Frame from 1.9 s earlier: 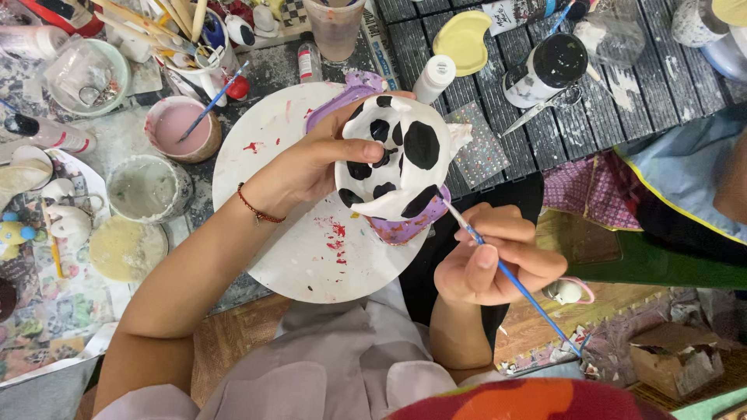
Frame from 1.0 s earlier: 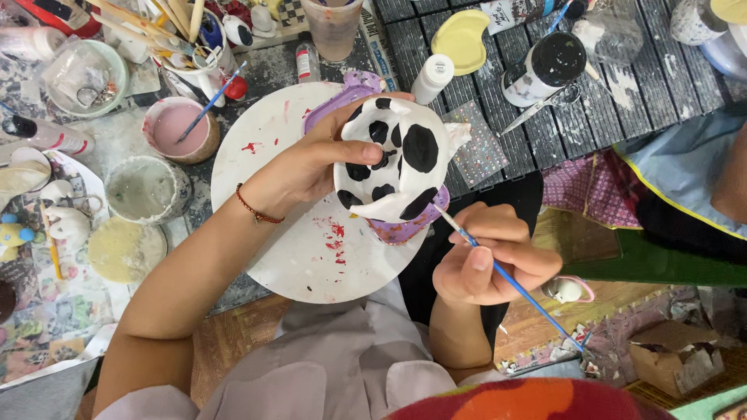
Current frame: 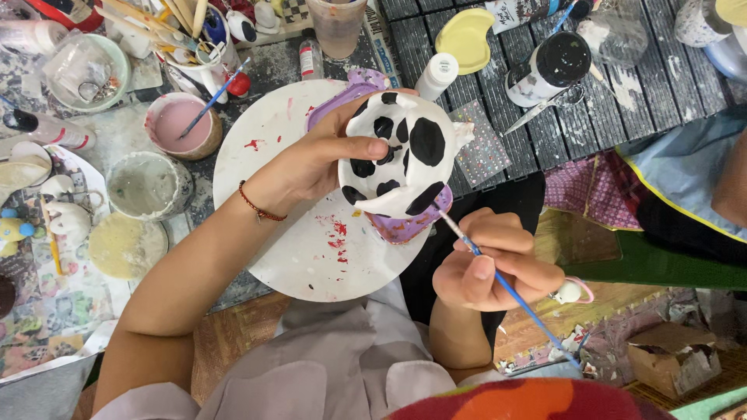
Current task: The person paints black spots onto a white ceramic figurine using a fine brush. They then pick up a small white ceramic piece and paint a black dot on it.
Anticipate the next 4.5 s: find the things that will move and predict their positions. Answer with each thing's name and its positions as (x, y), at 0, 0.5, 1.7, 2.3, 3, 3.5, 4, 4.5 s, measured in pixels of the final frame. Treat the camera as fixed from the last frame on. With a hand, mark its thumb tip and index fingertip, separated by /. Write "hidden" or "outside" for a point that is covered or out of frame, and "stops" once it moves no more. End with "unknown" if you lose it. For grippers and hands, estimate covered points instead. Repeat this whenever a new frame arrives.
fine blue paintbrush: (505, 286) (465, 285) (495, 279) (479, 288) (493, 286) (499, 288) (508, 288) (508, 287)
right hand: (484, 261)/(505, 254) (442, 258)/(473, 259) (485, 259)/(506, 258) (461, 266)/(483, 259) (477, 259)/(495, 255) (482, 261)/(501, 257) (490, 263)/(507, 256) (499, 263)/(514, 260)

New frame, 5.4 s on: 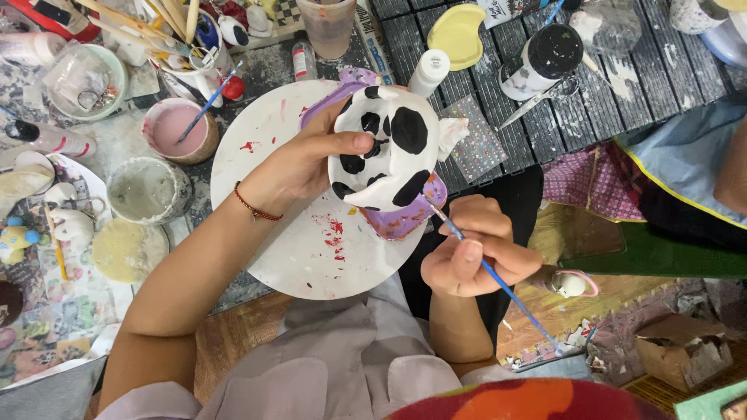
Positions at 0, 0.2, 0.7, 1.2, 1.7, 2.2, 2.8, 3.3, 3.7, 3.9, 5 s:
white ceramic panda dish with black spots: (384, 148) (383, 148) (382, 146) (375, 149) (390, 130) (373, 133) (325, 126) (331, 130) (335, 132) (335, 132) (364, 112)
fine blue paintbrush: (490, 271) (498, 276) (487, 285) (494, 277) (530, 243) (566, 130) (467, 264) (466, 270) (471, 265) (473, 274) (535, 208)
left hand: (374, 141)/(402, 102) (369, 143)/(399, 98) (369, 140)/(398, 92) (358, 148)/(400, 81) (375, 121)/(389, 90) (353, 123)/(385, 95) (317, 123)/(388, 60) (327, 123)/(387, 66) (331, 127)/(390, 66) (331, 127)/(389, 67) (334, 111)/(376, 83)
right hand: (472, 246)/(489, 242) (485, 252)/(499, 248) (469, 273)/(485, 261) (486, 267)/(499, 255) (507, 227)/(520, 217) (541, 155)/(516, 147) (428, 250)/(460, 226) (414, 248)/(444, 220) (417, 244)/(450, 218) (418, 249)/(446, 227) (524, 200)/(522, 193)

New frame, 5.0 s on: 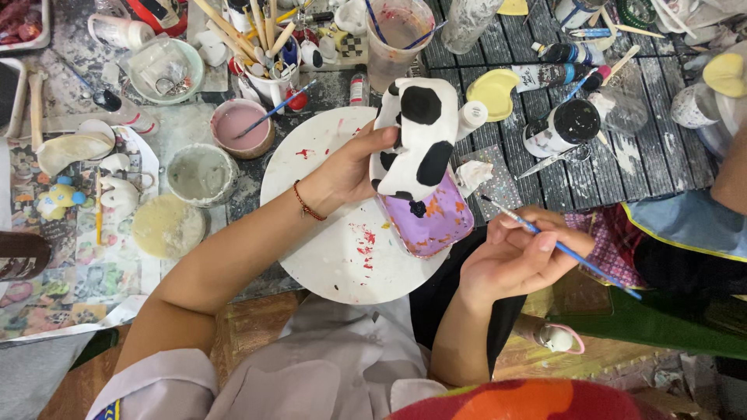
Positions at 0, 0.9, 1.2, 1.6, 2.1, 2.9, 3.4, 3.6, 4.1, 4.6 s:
white ceramic panda dish with black spots: (414, 139) (447, 154) (449, 156) (456, 170) (443, 146) stops
fine blue paintbrush: (560, 246) (596, 275) (595, 286) (590, 296) (533, 244) (481, 232) (515, 263) (497, 271) (464, 247) (461, 247)
left hand: (393, 133)/(427, 116) (441, 164)/(426, 100) (445, 168)/(425, 96) (447, 186)/(441, 103) (438, 163)/(418, 84) (438, 167)/(412, 85) (439, 170)/(414, 88) (438, 170)/(418, 92) stops
right hand: (553, 237)/(548, 233) (583, 255)/(590, 253) (576, 265)/(590, 263) (566, 274)/(583, 273) (493, 215)/(507, 224) (447, 213)/(465, 215) (475, 241)/(497, 240) (469, 247)/(497, 250) (433, 210)/(451, 210) (429, 208)/(446, 210)

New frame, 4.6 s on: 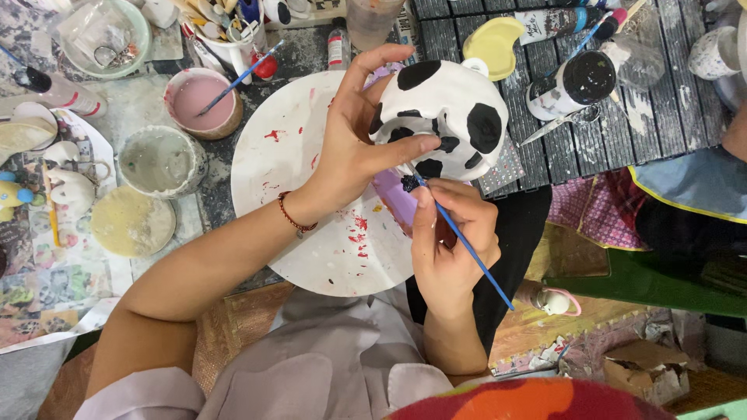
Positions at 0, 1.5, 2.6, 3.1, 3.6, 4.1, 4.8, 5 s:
fine blue paintbrush: (460, 236) (465, 232) (467, 228) (461, 223) (459, 223) (459, 225) (477, 241) (499, 254)
right hand: (423, 192)/(443, 194) (424, 190)/(447, 193) (426, 186)/(452, 193) (422, 183)/(448, 191) (422, 180)/(448, 190) (422, 180)/(449, 192) (445, 202)/(471, 216) (473, 217)/(500, 229)

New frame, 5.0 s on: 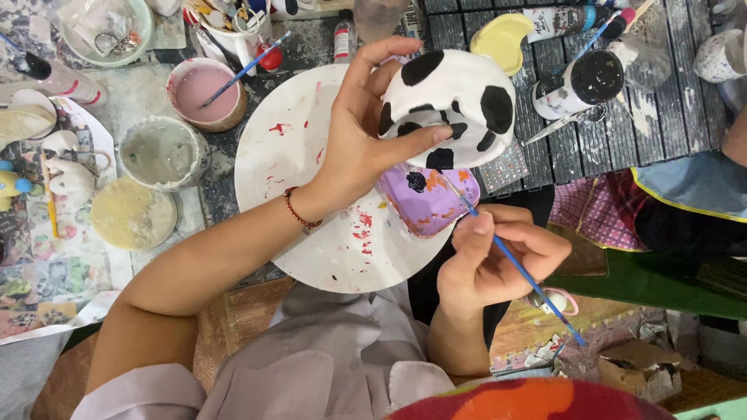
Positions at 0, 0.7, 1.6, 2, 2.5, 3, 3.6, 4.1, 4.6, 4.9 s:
white ceramic panda dish with black spots: (447, 108) (445, 113) (444, 115) (445, 119) stops
fine blue paintbrush: (509, 254) (513, 254) (529, 250) (537, 252) (514, 238) (502, 237) (492, 229) stops
left hand: (444, 144)/(411, 55) (447, 145)/(396, 56) (442, 124)/(405, 54) (440, 128)/(411, 64) (437, 139)/(412, 64) (437, 140)/(416, 64) (436, 139)/(414, 66) (438, 139)/(415, 61) stops
right hand: (483, 216)/(510, 229) (491, 214)/(519, 230) (515, 225)/(534, 226) (528, 228)/(547, 232) (496, 206)/(518, 214) (476, 198)/(500, 208) (470, 189)/(488, 198) (471, 190)/(487, 200) (474, 192)/(490, 205) (474, 193)/(491, 206)

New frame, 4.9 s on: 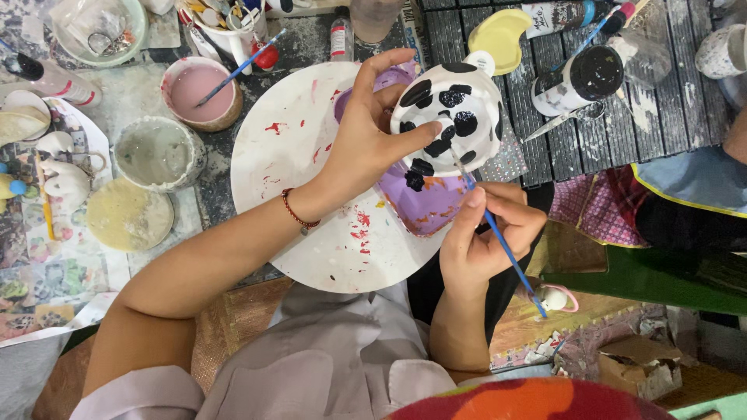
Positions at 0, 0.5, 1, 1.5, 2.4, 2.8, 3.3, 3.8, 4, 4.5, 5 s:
white ceramic panda dish with black spots: (447, 119) (448, 119) (448, 118) (447, 118) (444, 119) (444, 120) (443, 124) (442, 125) (442, 125) (444, 130) (446, 135)
fine blue paintbrush: (496, 229) (494, 223) (493, 223) (501, 226) (490, 226) (500, 235) (499, 239) (481, 226) (485, 223) (507, 242) (496, 236)
left hand: (436, 134)/(411, 54) (438, 135)/(413, 53) (437, 131)/(411, 51) (437, 132)/(412, 50) (435, 132)/(412, 54) (431, 129)/(413, 60) (428, 126)/(418, 75) (430, 130)/(418, 70) (430, 130)/(421, 70) (431, 129)/(423, 81) (433, 129)/(434, 87)
right hand: (473, 190)/(489, 203) (474, 180)/(487, 193) (472, 181)/(488, 193) (485, 182)/(498, 194) (470, 181)/(485, 195) (476, 190)/(492, 204) (468, 185)/(487, 200) (455, 177)/(471, 193) (459, 175)/(473, 191) (484, 190)/(502, 206) (477, 187)/(494, 204)

